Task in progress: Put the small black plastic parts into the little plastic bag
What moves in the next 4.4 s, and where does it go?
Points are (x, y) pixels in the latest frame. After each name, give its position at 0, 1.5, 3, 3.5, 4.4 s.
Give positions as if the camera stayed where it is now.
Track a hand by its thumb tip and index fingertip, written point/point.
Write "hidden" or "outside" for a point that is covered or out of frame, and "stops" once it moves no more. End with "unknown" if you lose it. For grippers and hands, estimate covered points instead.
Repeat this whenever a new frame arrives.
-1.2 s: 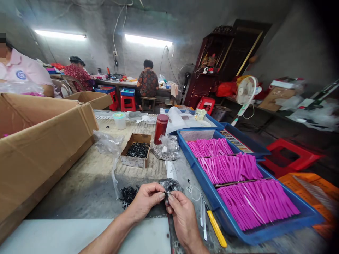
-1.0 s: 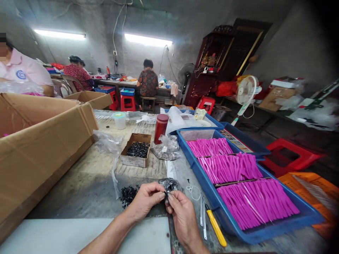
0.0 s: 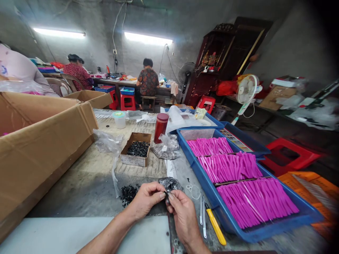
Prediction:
left hand: (167, 194)/(167, 199) (166, 196)/(167, 204) (144, 158)/(148, 157) (148, 183)/(151, 186) (161, 187)/(155, 189)
right hand: (169, 193)/(168, 201) (167, 195)/(169, 203) (185, 191)/(180, 196) (184, 191)/(180, 196) (179, 193)/(175, 197)

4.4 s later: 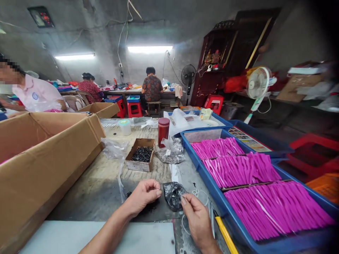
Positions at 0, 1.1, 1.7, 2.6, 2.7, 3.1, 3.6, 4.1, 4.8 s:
small black plastic part: (161, 190) (165, 195) (163, 194) (166, 197) (165, 197) (166, 198) (167, 199) (167, 200) (138, 149)
left hand: (162, 192)/(157, 193) (163, 197)/(164, 202) (163, 197)/(162, 200) (165, 197)/(163, 197) (165, 197)/(163, 198) (166, 199)/(163, 199) (167, 203)/(165, 205) (167, 202)/(165, 205) (138, 152)/(139, 153)
right hand: (181, 198)/(179, 202) (177, 195)/(173, 197) (179, 197)/(173, 200) (168, 200)/(169, 197) (168, 200)/(169, 198) (167, 200)/(169, 198) (168, 202)/(170, 198) (168, 202)/(170, 196) (180, 197)/(180, 193)

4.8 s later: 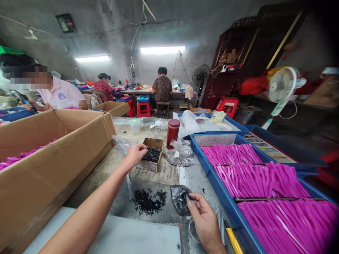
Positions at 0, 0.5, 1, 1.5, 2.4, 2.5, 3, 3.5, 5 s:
small black plastic part: hidden hidden hidden (164, 189) (167, 193) (167, 193) (170, 195) (172, 197) (174, 204)
left hand: (147, 151)/(148, 152) (159, 189)/(161, 192) (161, 186)/(162, 191) (165, 190)/(163, 189) (165, 197)/(171, 196) (165, 197)/(172, 197) (170, 200)/(175, 199) (173, 200)/(175, 196) (174, 206)/(178, 206)
right hand: (188, 201)/(188, 196) (187, 201)/(186, 196) (188, 200)/(186, 196) (189, 199)/(188, 197) (186, 199)/(182, 201) (187, 200)/(182, 202) (186, 203)/(182, 203) (176, 204)/(175, 201) (177, 211)/(176, 208)

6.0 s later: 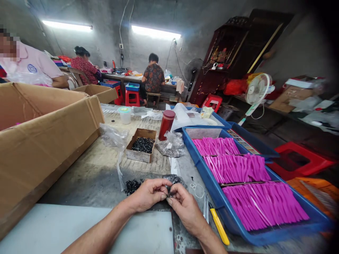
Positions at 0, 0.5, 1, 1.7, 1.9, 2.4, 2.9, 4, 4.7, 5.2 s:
small black plastic part: (168, 192) (168, 192) (159, 178) hidden hidden hidden hidden hidden hidden hidden
left hand: (168, 197)/(174, 191) (167, 197)/(173, 191) (160, 180)/(160, 170) (149, 163)/(153, 162) (149, 181)/(153, 183) (148, 182)/(151, 186) (148, 182)/(150, 183) (152, 183)/(158, 185) stops
right hand: (170, 199)/(170, 197) (169, 199)/(170, 197) (175, 192)/(175, 186) (183, 188)/(182, 184) (183, 189)/(182, 185) (183, 189)/(181, 185) (183, 189)/(180, 187) (174, 186)/(171, 190) (178, 189)/(172, 191) (179, 191)/(170, 186)

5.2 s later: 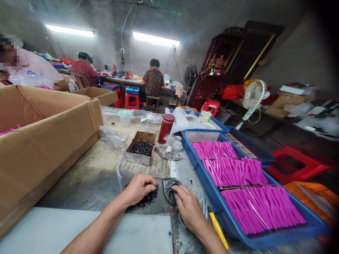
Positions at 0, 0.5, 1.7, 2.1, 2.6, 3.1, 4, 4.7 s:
small black plastic part: (157, 186) (161, 190) (167, 193) stops
left hand: (154, 188)/(157, 190) (158, 192)/(160, 195) (166, 195)/(165, 198) (167, 195)/(166, 197) stops
right hand: (178, 194)/(169, 189) (177, 193)/(173, 193) (171, 193)/(170, 196) (171, 192)/(170, 196) (172, 193)/(171, 198) (174, 191)/(171, 197) stops

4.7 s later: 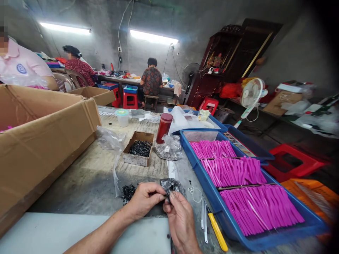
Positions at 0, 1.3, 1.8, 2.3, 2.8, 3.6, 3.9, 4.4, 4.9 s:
small black plastic part: (166, 195) (166, 196) (166, 196) (166, 196) (158, 184) hidden hidden hidden hidden
left hand: (164, 196)/(166, 199) (163, 196)/(165, 199) (163, 196)/(165, 201) (164, 197)/(165, 202) (156, 185)/(156, 187) (142, 166)/(145, 168) (144, 185)/(145, 188) (145, 185)/(148, 189) (153, 186)/(155, 188)
right hand: (171, 193)/(170, 198) (171, 194)/(169, 198) (170, 195)/(168, 200) (168, 194)/(166, 200) (172, 193)/(168, 191) (186, 190)/(182, 188) (186, 190)/(182, 189) (187, 190)/(183, 189) (179, 190)/(175, 190)

